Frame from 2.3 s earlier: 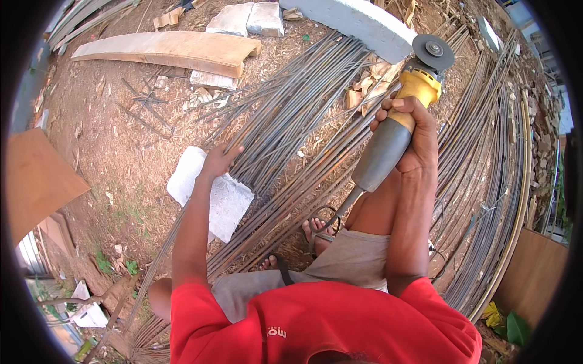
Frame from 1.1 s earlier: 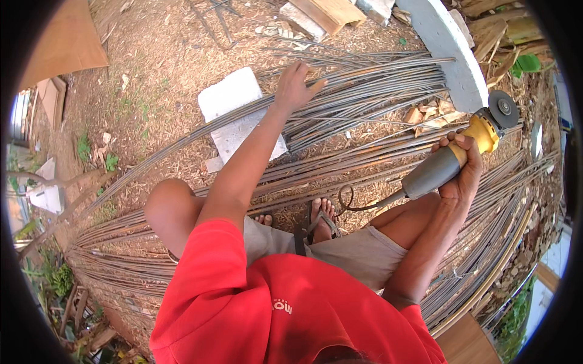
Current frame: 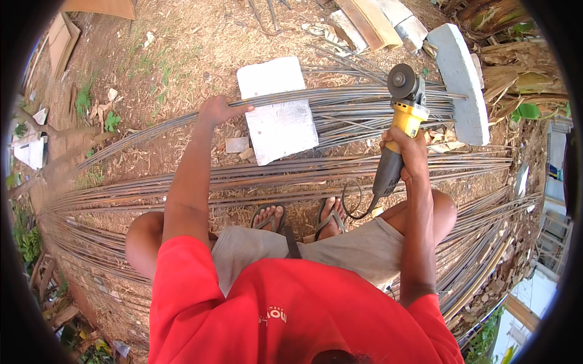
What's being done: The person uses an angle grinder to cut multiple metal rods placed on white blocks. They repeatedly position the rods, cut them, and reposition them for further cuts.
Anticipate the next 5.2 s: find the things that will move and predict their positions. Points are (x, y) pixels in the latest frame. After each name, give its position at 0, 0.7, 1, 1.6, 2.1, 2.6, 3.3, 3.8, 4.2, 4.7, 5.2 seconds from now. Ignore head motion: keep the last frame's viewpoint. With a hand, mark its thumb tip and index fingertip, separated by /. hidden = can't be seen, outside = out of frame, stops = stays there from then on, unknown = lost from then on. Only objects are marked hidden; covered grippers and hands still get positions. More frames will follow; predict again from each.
yellow and grey angle grinder: (402, 130) (341, 130) (338, 129) (338, 130) (338, 128) (340, 126) (342, 124) (341, 123) (341, 123) (342, 125) (343, 127)
bundle of long metal rods: (244, 103) (235, 106) stops
left hand: (254, 110)/(227, 117) (260, 112)/(240, 102) (260, 113)/(239, 101) (259, 113)/(240, 101) (259, 113)/(241, 102) (259, 111)/(242, 104) (262, 110)/(244, 103) stops
right hand: (389, 129)/(389, 128) (329, 137)/(335, 128) (327, 135)/(333, 127) (326, 135)/(333, 127) (325, 134)/(333, 126) (328, 132)/(335, 125) (329, 130)/(335, 120) (328, 129)/(334, 119) (328, 130)/(334, 121) (330, 132)/(335, 123) (330, 135)/(335, 125)

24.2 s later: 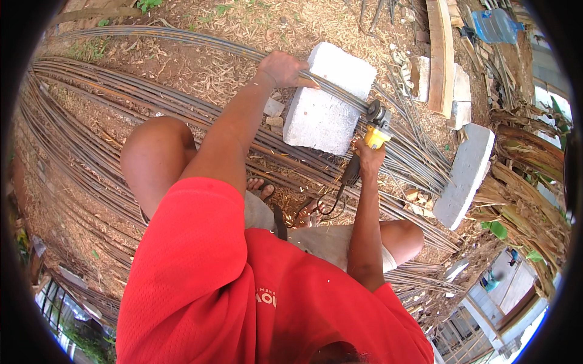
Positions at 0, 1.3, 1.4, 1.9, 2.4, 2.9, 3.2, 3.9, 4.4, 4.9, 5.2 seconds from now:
yellow and grey angle grinder: (372, 142) (369, 146) (369, 146) (369, 145) (368, 150) (444, 195) (452, 239) (438, 261) (441, 254) (443, 238) (443, 235)
bundle of long metal rods: (288, 67) (286, 68) (286, 68) (286, 68) (286, 68) (284, 67) (270, 57) (319, 75) (361, 111) (439, 203) (439, 203)
left hand: (317, 90)/(302, 71) (317, 91)/(300, 72) (317, 90)/(300, 71) (316, 91)/(301, 71) (316, 90)/(301, 71) (313, 88)/(299, 65) (298, 79)/(276, 60) (350, 102)/(319, 85) (414, 157)/(403, 133) (455, 264)/(447, 266) (440, 323)/(435, 328)
right hand: (357, 140)/(368, 135) (355, 144)/(365, 139) (355, 144)/(365, 139) (356, 143)/(365, 138) (356, 148)/(365, 143) (441, 185)/(441, 183) (459, 231)/(458, 229) (449, 256)/(446, 253) (451, 249)/(449, 245) (452, 233)/(450, 230) (455, 229)/(453, 225)

